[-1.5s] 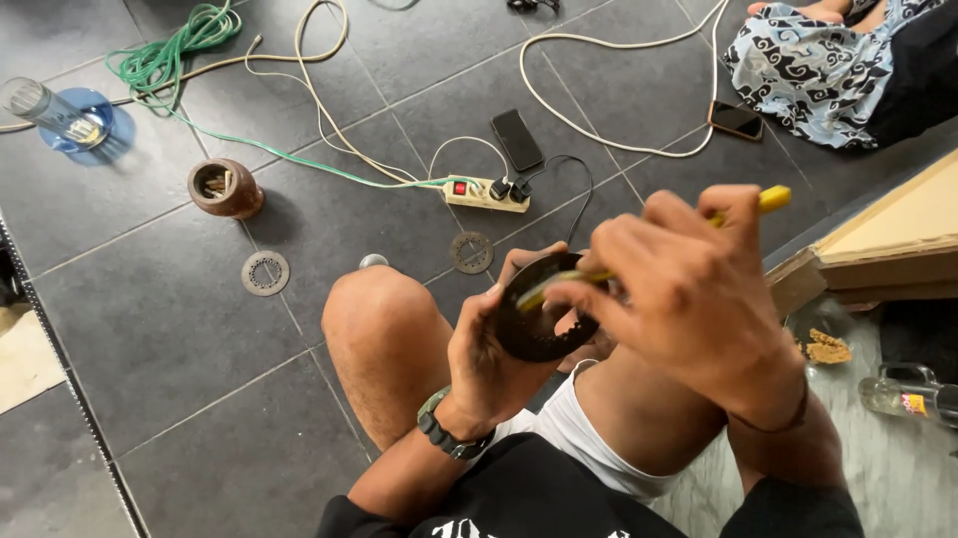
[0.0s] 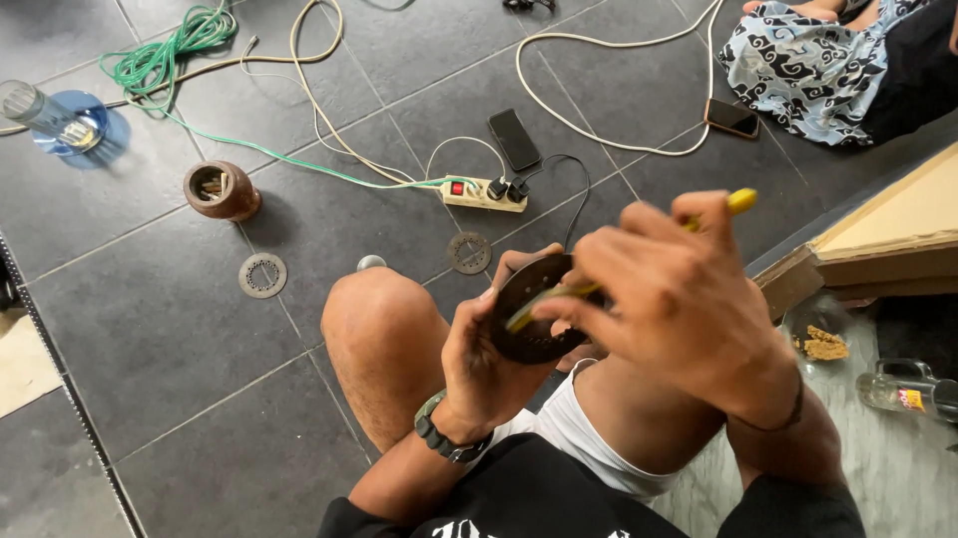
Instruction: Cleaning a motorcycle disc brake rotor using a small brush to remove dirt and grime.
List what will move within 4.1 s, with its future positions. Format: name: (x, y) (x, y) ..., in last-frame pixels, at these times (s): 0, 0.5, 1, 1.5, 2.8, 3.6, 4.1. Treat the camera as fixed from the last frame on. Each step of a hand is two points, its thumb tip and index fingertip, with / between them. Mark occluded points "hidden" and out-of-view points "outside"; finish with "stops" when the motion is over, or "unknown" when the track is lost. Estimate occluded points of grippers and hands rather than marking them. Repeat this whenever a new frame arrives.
dark round metal disc: (542, 308) (552, 309) (556, 313) (557, 311) (571, 308) (562, 310) (573, 310)
yellow toothbrush: (632, 260) (648, 255) (651, 253) (659, 250) (686, 237) (620, 284) (685, 243)
left hand: (493, 288)/(553, 261) (501, 288)/(557, 259) (499, 292)/(553, 271) (501, 293)/(552, 264) (517, 287)/(567, 263) (522, 291)/(559, 281) (517, 291)/(572, 259)
right hand: (531, 305)/(596, 289) (540, 299)/(604, 284) (542, 295)/(607, 280) (548, 293)/(612, 273) (557, 279)/(630, 264) (539, 320)/(590, 295) (559, 284)/(626, 271)

